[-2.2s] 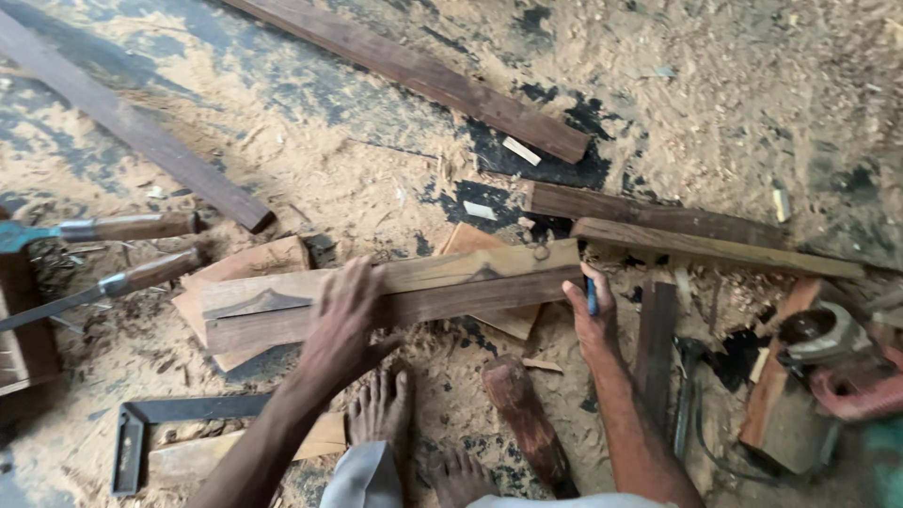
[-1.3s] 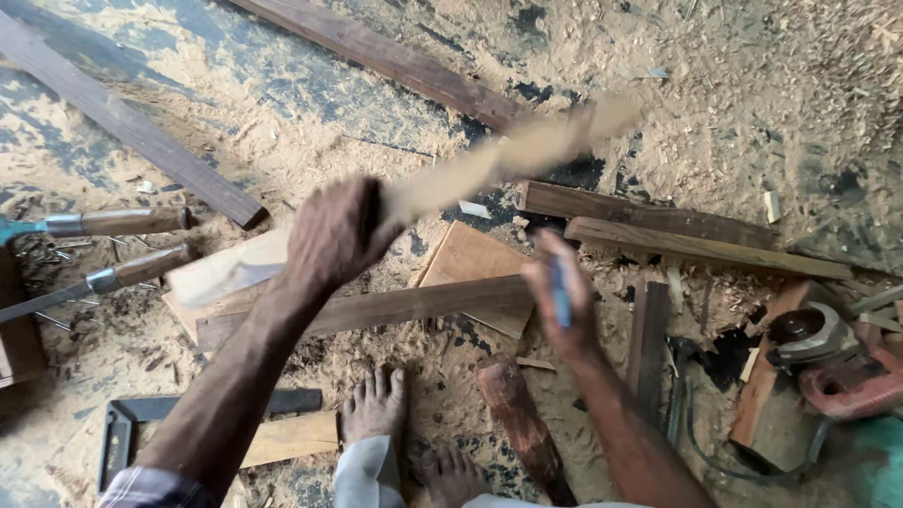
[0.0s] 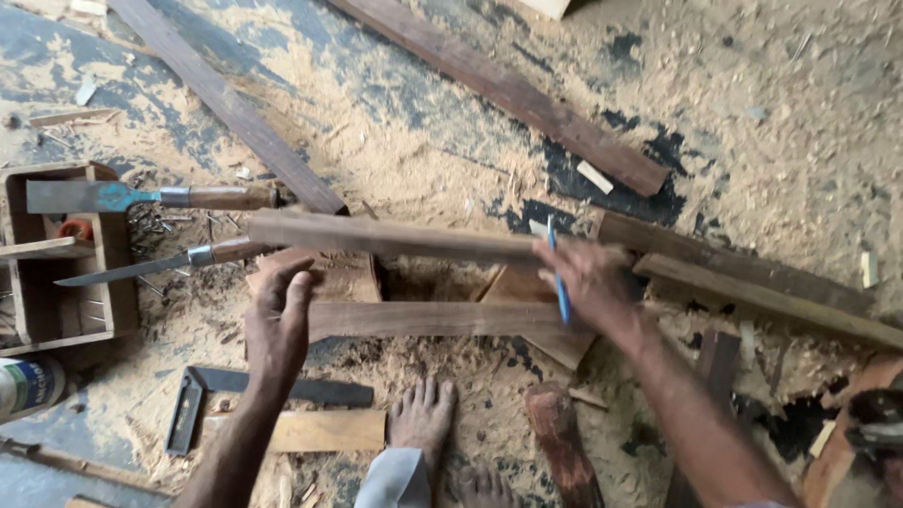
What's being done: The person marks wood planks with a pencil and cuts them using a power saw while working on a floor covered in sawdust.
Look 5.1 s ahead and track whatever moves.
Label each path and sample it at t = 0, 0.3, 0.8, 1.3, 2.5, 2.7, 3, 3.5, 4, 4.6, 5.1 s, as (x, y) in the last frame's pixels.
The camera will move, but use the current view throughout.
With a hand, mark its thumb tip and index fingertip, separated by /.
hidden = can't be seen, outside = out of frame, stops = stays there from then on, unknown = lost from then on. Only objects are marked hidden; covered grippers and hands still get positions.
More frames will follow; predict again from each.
two-tone wood plank with wavy grain: (437, 243) (436, 262) (459, 287) (459, 288) (459, 288) (459, 288) (459, 288) (464, 289) (449, 292) (455, 296) (456, 276)
plain brown wood plank: (423, 319) (423, 319) (456, 319) (448, 323) (457, 318) (454, 328) (459, 321) (464, 321) (451, 322) (455, 323) (448, 296)
blue pencil: (559, 271) (561, 283) (659, 320) (647, 332) (661, 338) (652, 337) (647, 329) (636, 345) (626, 355) (577, 335) (535, 308)
left hand: (299, 278)/(306, 264) (368, 258)/(344, 218) (320, 304)/(275, 265) (285, 322)/(260, 306) (284, 324)/(261, 312) (290, 332)/(258, 320) (453, 377)/(447, 298) (465, 344)/(462, 266) (448, 345)/(454, 274) (449, 354)/(448, 271) (443, 308)/(461, 241)
right hand: (539, 272)/(537, 245) (539, 294)/(549, 256) (631, 307)/(656, 284) (627, 317)/(646, 303) (648, 330)/(660, 308) (640, 328)/(654, 308) (632, 320)/(651, 299) (618, 330)/(642, 306) (611, 340)/(631, 317) (540, 358)/(569, 296) (507, 339)/(526, 260)

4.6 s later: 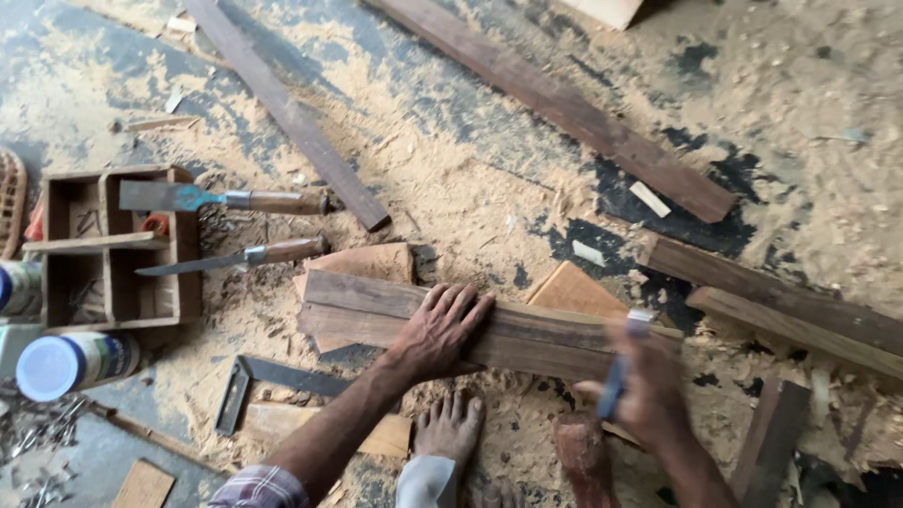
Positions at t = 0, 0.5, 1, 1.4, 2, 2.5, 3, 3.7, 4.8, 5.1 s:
two-tone wood plank with wavy grain: (494, 316) (495, 295) (436, 67) (382, 28) (444, 58) stops
plain brown wood plank: (487, 346) (479, 317) (405, 67) (342, 27) (434, 106) stops
long brown plank with a pale edge: (529, 85) (529, 85) (529, 85) (529, 85) (510, 52) (431, 142) (438, 282) (324, 426) (376, 394) (379, 379)
blue pencil: (618, 374) (577, 340) (479, 109) (473, 106) (667, 151) (666, 427) (736, 485) (604, 388) outside outside
left hand: (482, 375)/(486, 291) (477, 328)/(501, 262) (390, 257)/(366, 202) (367, 272)/(342, 228) (385, 203)/(365, 176) (401, 198)/(407, 194) (408, 252)/(424, 255) (269, 419)/(282, 415) (427, 379)/(412, 339) (419, 385)/(408, 332)
right hand: (576, 392)/(612, 331) (543, 367)/(570, 286) (451, 152)/(490, 64) (446, 126)/(465, 62) (638, 156)/(666, 112) (618, 425)/(653, 373) (704, 492)/(755, 461) (569, 404)/(593, 355) outside outside

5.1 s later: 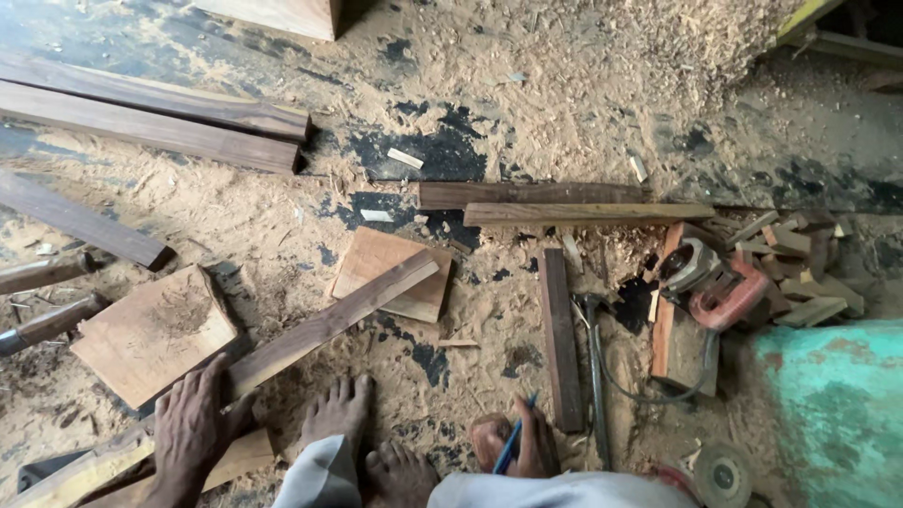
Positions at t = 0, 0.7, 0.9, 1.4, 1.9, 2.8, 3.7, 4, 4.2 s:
long brown plank with a pale edge: (198, 399) (192, 419) (253, 394) (306, 314) (323, 257) (300, 276) (281, 275) stops
blue pencil: (514, 435) (546, 382) (546, 397) (547, 439) (548, 485) stops
red and silver power saw: (713, 282) (713, 282) (713, 282) (713, 282) (713, 282) (609, 324) (558, 336) (562, 323) (559, 312)
reddish wooden mallet: (490, 440) (490, 440) (490, 440) (480, 403) (473, 349) stops
left hand: (255, 396)/(221, 354) (265, 388)/(235, 354) (297, 364)/(289, 361) (364, 299)/(343, 318) (346, 287)/(351, 245) (385, 300)/(389, 271) (393, 305)/(392, 282) stops
right hand: (490, 439)/(519, 399) (476, 387)/(478, 369) (464, 402)/(466, 385) (467, 361)/(470, 349) (721, 311)/(752, 308) (624, 327)/(623, 293) (553, 345)/(555, 328) (556, 331)/(560, 318) (558, 320)/(560, 309)

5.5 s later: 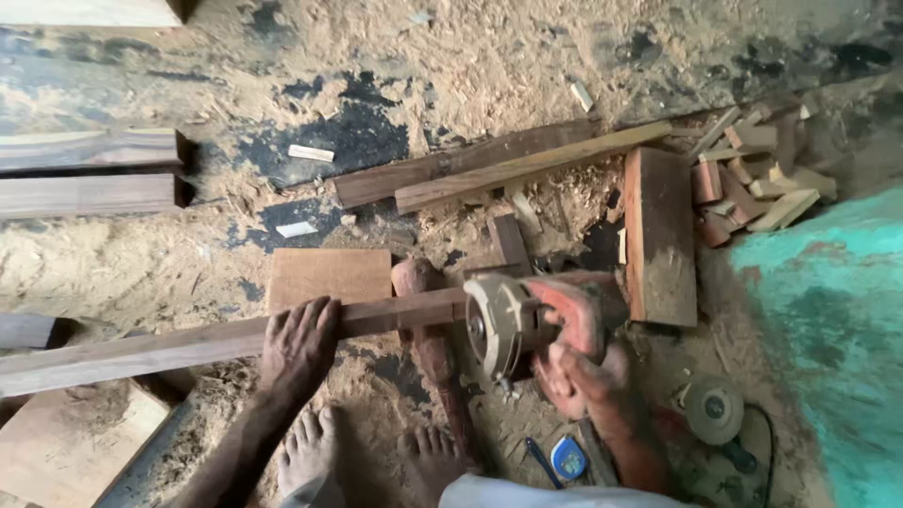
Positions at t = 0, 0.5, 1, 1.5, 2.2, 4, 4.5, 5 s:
long brown plank with a pale edge: (212, 343) (198, 349) (197, 351) (193, 342) (271, 317) (53, 363) (30, 373) (161, 335)
red and silver power saw: (540, 329) (523, 326) (519, 316) (557, 288) (663, 273) hidden (653, 208) (653, 208)
left hand: (331, 327)/(331, 292) (326, 337)/(336, 298) (333, 345)/(339, 301) (351, 335)/(332, 301) (349, 322)/(331, 289) (140, 402)/(79, 352) (259, 406)/(251, 369) (162, 358)/(147, 311)
right hand: (562, 353)/(550, 323) (526, 349)/(523, 343) (517, 337)/(514, 316) (582, 294)/(582, 256) (707, 275)/(703, 260) (529, 190)/(552, 154) (386, 337)/(371, 292) (466, 334)/(484, 305)

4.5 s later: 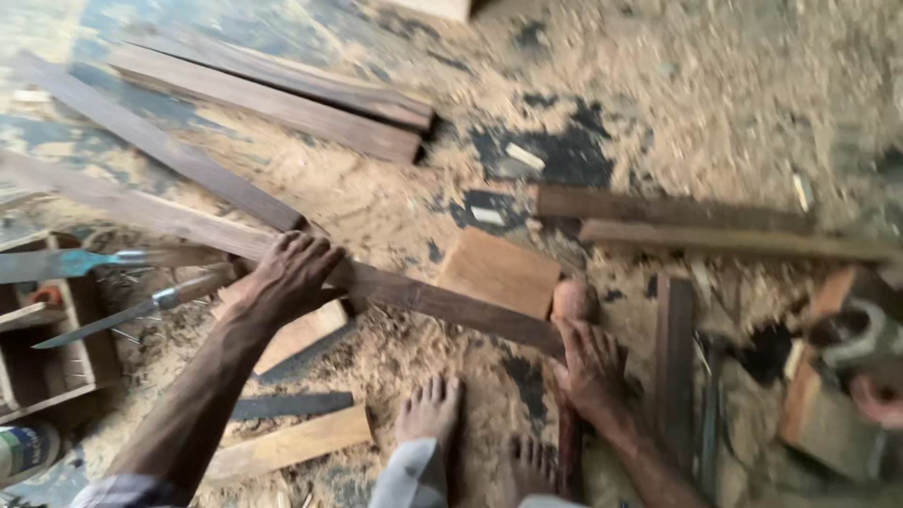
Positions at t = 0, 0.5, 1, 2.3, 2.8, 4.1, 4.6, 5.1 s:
long brown plank with a pale edge: (296, 264) (376, 275) (419, 296) (440, 277) (428, 264) (418, 257) (416, 257) (410, 257)
red and silver power saw: (864, 360) (864, 360) (864, 360) (889, 363) (728, 427) (697, 434) (695, 425) (695, 413)
left hand: (410, 365)/(416, 331) (362, 292)/(367, 251) (388, 318)/(372, 273) (510, 332)/(512, 290) (505, 310)/(497, 282) (518, 320)/(512, 277) (519, 320)/(511, 281) (518, 320)/(506, 287)
right hand: (549, 361)/(556, 316) (609, 394)/(632, 374) (584, 420)/(600, 399) outside (765, 450)/(768, 397) (711, 453)/(712, 430) (709, 443)/(709, 425) (703, 428)/(705, 413)

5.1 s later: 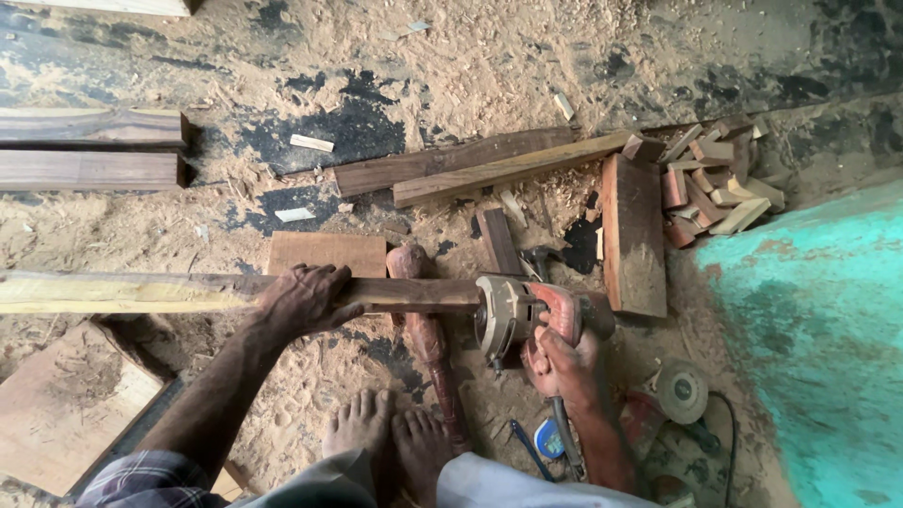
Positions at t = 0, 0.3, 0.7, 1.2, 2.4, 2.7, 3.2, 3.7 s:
long brown plank with a pale edge: (212, 294) (206, 295) (206, 297) (216, 297) (293, 293) (285, 302) hidden hidden
red and silver power saw: (539, 320) (536, 312) (538, 312) (538, 303) (662, 252) (663, 215) (656, 215) (642, 208)
right hand: (541, 332)/(541, 318) (539, 327)/(538, 311) (542, 322)/(541, 308) (542, 309)/(543, 298) (697, 255)/(690, 246) (682, 216)/(683, 214) (668, 211)/(675, 197) (641, 230)/(665, 203)

